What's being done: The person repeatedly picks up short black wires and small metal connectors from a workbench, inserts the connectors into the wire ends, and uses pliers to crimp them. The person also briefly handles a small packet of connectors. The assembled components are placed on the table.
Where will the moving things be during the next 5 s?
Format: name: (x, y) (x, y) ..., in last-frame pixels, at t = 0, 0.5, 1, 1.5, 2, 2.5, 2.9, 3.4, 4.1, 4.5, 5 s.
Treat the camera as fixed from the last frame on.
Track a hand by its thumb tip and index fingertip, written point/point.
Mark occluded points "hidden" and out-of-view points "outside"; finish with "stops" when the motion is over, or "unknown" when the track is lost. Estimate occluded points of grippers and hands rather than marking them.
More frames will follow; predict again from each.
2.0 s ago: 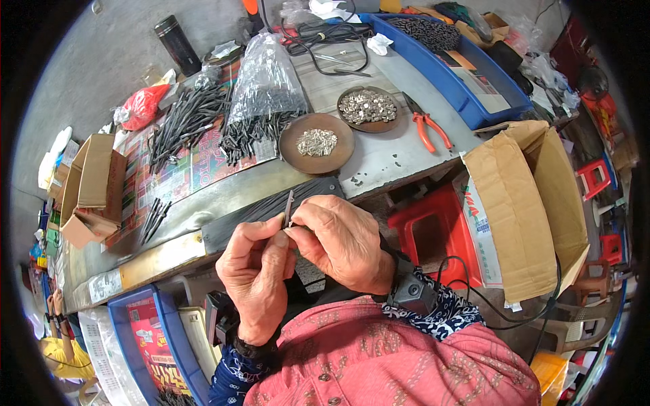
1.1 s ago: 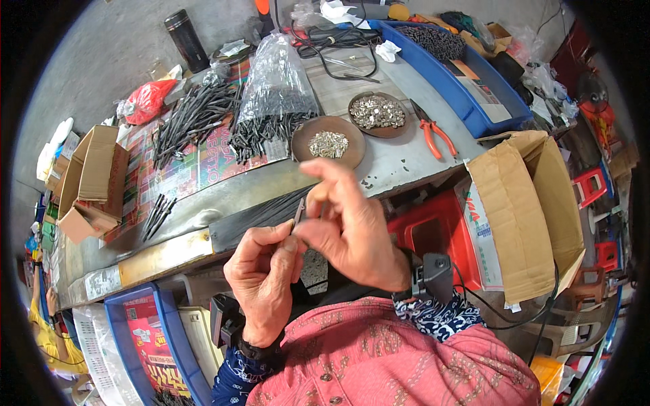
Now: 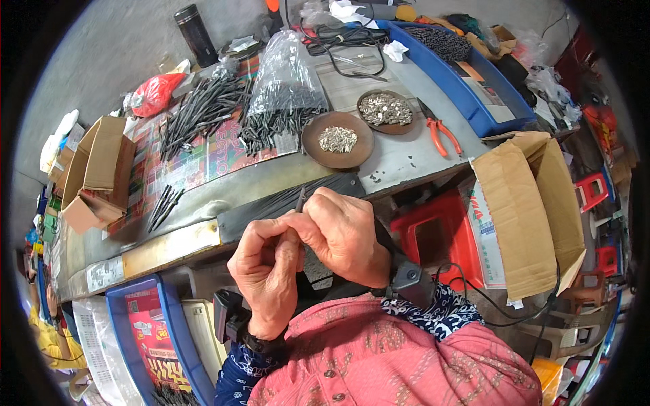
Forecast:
thin black wire piece: (300, 206) (238, 224) (288, 179) (295, 218) (273, 228) (173, 203) (173, 202) (170, 209) (170, 209) hidden hidden
left hand: (293, 232)/(292, 226) (227, 242)/(231, 234) (277, 196)/(283, 188) (285, 241)/(288, 226) (273, 243)/(268, 236) (172, 214)/(173, 210) (167, 210)/(168, 204) (207, 199)/(207, 192) (219, 190)/(218, 185) (202, 138)/(201, 137) (208, 124)/(208, 126)
right hand: (287, 220)/(310, 220) (308, 192)/(325, 193) (312, 191)/(326, 190) (287, 236)/(305, 229) (276, 239)/(297, 236) (343, 168)/(349, 154) (331, 171)/(343, 143) (340, 177)/(341, 150) (341, 177)/(341, 159) (341, 169)/(343, 165) (321, 169)/(325, 162)

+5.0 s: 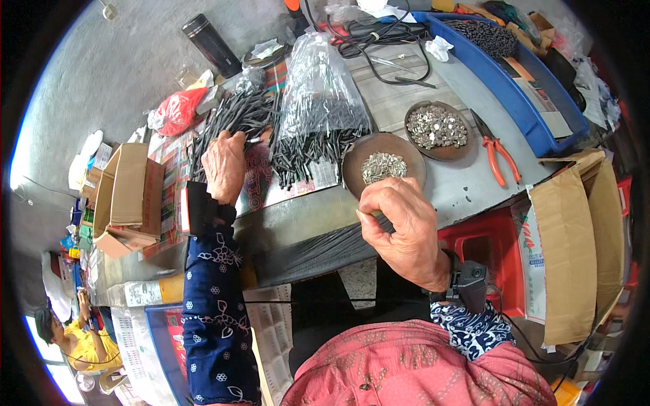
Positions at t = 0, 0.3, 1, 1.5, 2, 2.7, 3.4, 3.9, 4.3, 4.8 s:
thin black wire piece: (247, 140) (251, 139) (327, 271) (329, 276) (334, 292) (336, 284) (339, 280) (336, 283) (337, 283) (328, 276)
left hand: (237, 144)/(237, 146) (244, 137)/(242, 134) (323, 270)/(318, 260) (330, 279)/(323, 264) (339, 297)/(335, 281) (340, 289)/(332, 280) (343, 288)/(337, 274) (343, 289)/(338, 277) (342, 293)/(339, 281) (328, 283)/(330, 274)
right hand: (365, 211)/(369, 209) (361, 222)/(367, 216) (346, 274)/(353, 268) (344, 290)/(348, 284) (350, 275)/(349, 271) (350, 276)/(352, 274) (348, 273)/(353, 268) (350, 273)/(352, 270) (344, 275)/(347, 266) (336, 277)/(334, 269)

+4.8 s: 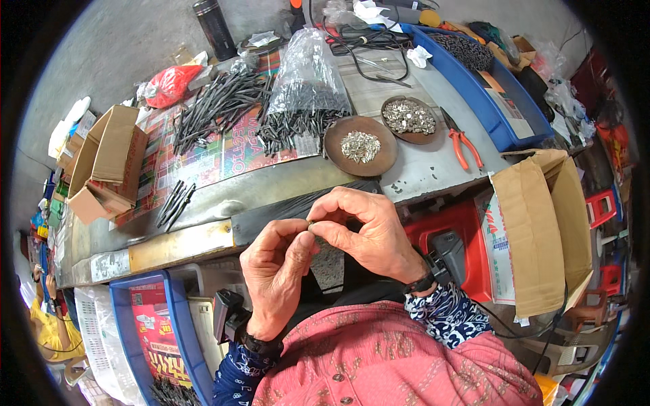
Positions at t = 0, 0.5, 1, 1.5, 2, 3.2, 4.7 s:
thin black wire piece: (309, 227) (282, 222) (276, 218) (275, 218) (275, 220) hidden (331, 241)
short black metal-tipped piece: hidden hidden hidden hidden (289, 144) hidden (334, 234)
left hand: (308, 233)/(310, 228) (278, 221)/(280, 227) (274, 221)/(275, 224) stops
right hand: (316, 227)/(314, 220) (301, 144)/(305, 142) (291, 140)/(305, 137) (298, 145)/(309, 142) (296, 146)/(296, 138) unknown

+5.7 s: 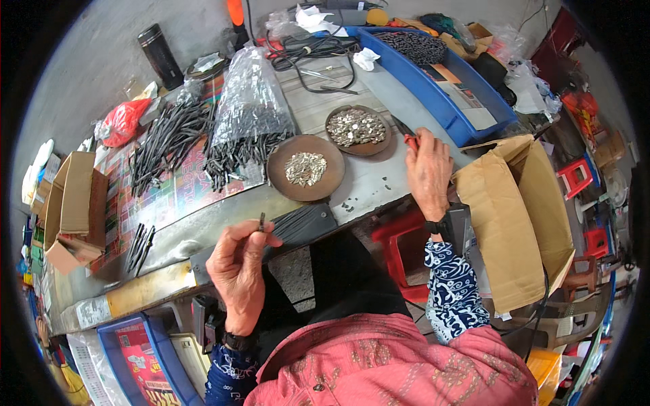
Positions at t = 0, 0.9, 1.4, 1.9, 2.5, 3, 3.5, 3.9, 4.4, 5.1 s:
orange-handled pliers: (413, 142) (264, 232) (279, 230) (413, 144) stops
thin black wire piece: (261, 227) (272, 230) (275, 230) (268, 234) (284, 237) (288, 241) (284, 248) (284, 255) (285, 257) (274, 252)
short black metal-tipped piece: (262, 218) (274, 225) (277, 225) (269, 226) (288, 229) (291, 230) (286, 234) (287, 243) (288, 245) (277, 240)
left hand: (260, 234)/(263, 229) (268, 235)/(270, 232) (269, 235)/(272, 233) (264, 242)/(268, 243) (283, 248)/(281, 244) (281, 258)/(282, 246) (279, 266)/(279, 255) (280, 275)/(280, 265) (278, 278)/(279, 264) (269, 273)/(268, 261)
right hand: (409, 150)/(420, 132) (307, 235)/(301, 220) (309, 236)/(312, 216) (406, 147)/(419, 148) (368, 158)/(379, 139) (364, 155)/(367, 149) (305, 254)/(300, 246) (292, 270)/(292, 263) (290, 272)/(299, 251) (280, 266)/(286, 255)

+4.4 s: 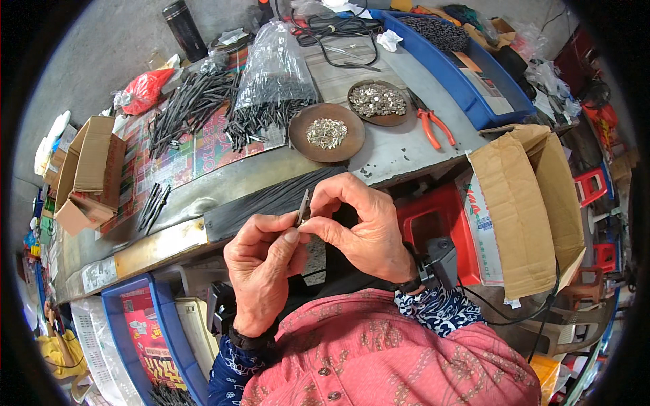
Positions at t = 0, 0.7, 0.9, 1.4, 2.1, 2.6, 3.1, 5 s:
thin black wire piece: (302, 211) (289, 205) (287, 206) (290, 203) (276, 214) (268, 211) (269, 202) (163, 199)
short black metal-tipped piece: (306, 199) (294, 193) (291, 195) (292, 195) (281, 203) (272, 201) (273, 194) (169, 191)
left hand: (293, 232)/(295, 218) (283, 227)/(284, 214) (282, 227)/(282, 217) (285, 225)/(287, 217) (276, 234)/(276, 222) (272, 232)/(270, 223) (274, 228)/(275, 221) (159, 210)/(159, 208)
right hand: (305, 226)/(316, 204) (296, 220)/(302, 208) (292, 220)/(301, 211) (286, 215)/(302, 214) (272, 222)/(281, 159) (273, 220)/(291, 192) (271, 213)/(291, 213) (330, 166)/(335, 144)

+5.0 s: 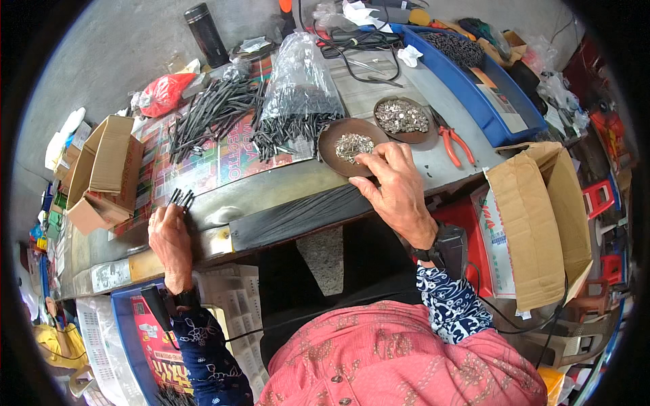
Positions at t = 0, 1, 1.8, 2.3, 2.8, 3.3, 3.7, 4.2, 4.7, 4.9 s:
thin black wire piece: hidden hidden hidden (231, 123) (237, 133) (314, 225) (316, 239) (315, 238) (320, 237) (321, 237)
small metal connector: hidden hidden (360, 177) (364, 174) (366, 173) (326, 219) (322, 228) stops
left hand: (178, 215)/(179, 213) (237, 200)/(234, 196) (234, 164)/(231, 163) (224, 126)/(223, 128) (230, 137)/(227, 139) (310, 241)/(310, 226) (312, 255)/(312, 241) (307, 254)/(306, 235) (320, 261)/(315, 238) (319, 260)/(315, 237)
right hand: (356, 180)/(362, 159) (355, 185)/(359, 166) (368, 178)/(369, 174) (368, 176)/(373, 170) (370, 176)/(375, 170) (335, 218)/(343, 212) (331, 228)/(336, 221) (327, 229)/(335, 221) stops

